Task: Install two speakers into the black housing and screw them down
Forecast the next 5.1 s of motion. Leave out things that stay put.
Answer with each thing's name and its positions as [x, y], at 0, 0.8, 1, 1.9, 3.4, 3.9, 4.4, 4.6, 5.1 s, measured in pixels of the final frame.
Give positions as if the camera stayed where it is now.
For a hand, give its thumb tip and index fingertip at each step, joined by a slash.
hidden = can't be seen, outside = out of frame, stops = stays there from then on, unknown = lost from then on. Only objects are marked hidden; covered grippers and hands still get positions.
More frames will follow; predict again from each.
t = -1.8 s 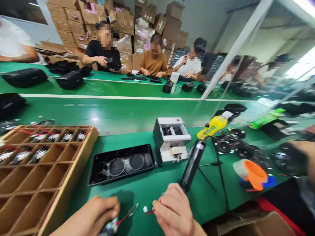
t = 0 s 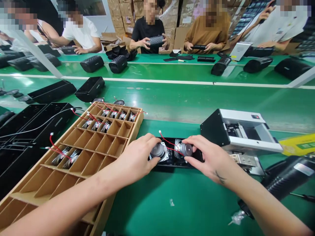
round silver speaker with red wire: [158, 152] [162, 153] [161, 153] [162, 152] [161, 151] [167, 148] [164, 160] [165, 175] [174, 176]
round silver speaker with red wire: [183, 149] [180, 152] [180, 152] [181, 152] [181, 151] [183, 152] [182, 166] [184, 184] [193, 184]
black plastic speaker housing: [172, 155] [172, 155] [172, 155] [170, 151] [171, 150] [176, 150] [176, 166] [176, 183] [186, 184]
black electric screwdriver: [283, 182] [283, 182] [283, 182] [283, 182] [283, 182] [309, 207] outside outside outside
left hand: [156, 157]/[161, 144] [157, 157]/[164, 150] [155, 158]/[163, 150] [158, 156]/[164, 149] [155, 155]/[163, 142] [169, 170]/[183, 149] [161, 176]/[184, 165] [161, 189]/[186, 180] [173, 195]/[197, 184]
right hand: [187, 154]/[182, 144] [183, 157]/[178, 148] [182, 158]/[178, 148] [182, 157]/[179, 150] [182, 156]/[179, 145] unknown

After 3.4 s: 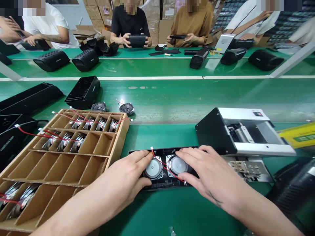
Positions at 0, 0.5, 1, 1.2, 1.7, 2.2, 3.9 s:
round silver speaker with red wire: [153, 168] [160, 163] [158, 181] [161, 200] [172, 200] [174, 202] [174, 204]
round silver speaker with red wire: [177, 165] [180, 166] [180, 185] [185, 207] [196, 206] stops
black plastic speaker housing: [165, 169] [167, 167] [167, 186] [169, 207] [181, 206] [183, 208] [185, 209]
black electric screwdriver: [293, 193] outside outside outside hidden hidden outside
left hand: [145, 175]/[155, 157] [165, 192]/[180, 163] [156, 201]/[183, 184] [158, 217]/[187, 204] [173, 225]/[201, 209] [174, 223]/[204, 208] [180, 233]/[201, 210]

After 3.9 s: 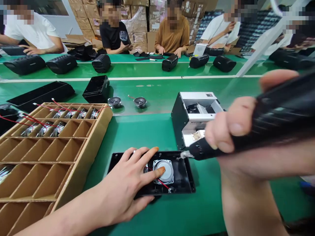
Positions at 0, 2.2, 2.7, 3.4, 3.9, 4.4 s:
black electric screwdriver: [263, 118] outside [313, 125] [199, 114] [195, 116] [196, 117]
left hand: [148, 193]/[165, 171] [151, 191]/[168, 172] [137, 193]/[164, 174] [146, 200]/[163, 175] stops

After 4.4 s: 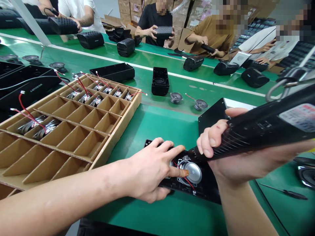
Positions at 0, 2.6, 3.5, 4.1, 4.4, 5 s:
round silver speaker with red wire: [191, 173] [191, 174] [188, 172] [189, 171] [191, 171] [228, 189]
black plastic speaker housing: [181, 172] [184, 173] [181, 173] [181, 171] [180, 170] [186, 177]
black electric screwdriver: [261, 128] outside [242, 131] [252, 124] [255, 123] hidden
left hand: [169, 193]/[189, 174] [187, 200]/[183, 162] [165, 195]/[187, 171] [165, 190]/[186, 170] [167, 189]/[187, 171] [166, 190]/[189, 180]

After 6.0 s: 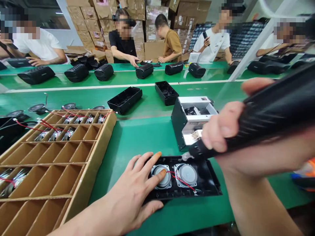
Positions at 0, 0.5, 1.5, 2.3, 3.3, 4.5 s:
black plastic speaker housing: [175, 177] [174, 177] [174, 178] [174, 177] [175, 177] [169, 182]
black electric screwdriver: [244, 110] [203, 118] [187, 127] outside [225, 120] [156, 126]
left hand: [157, 200]/[167, 174] [160, 198]/[167, 173] [158, 196]/[167, 173] [152, 196]/[167, 171] [142, 205]/[161, 176] [147, 209]/[162, 176]

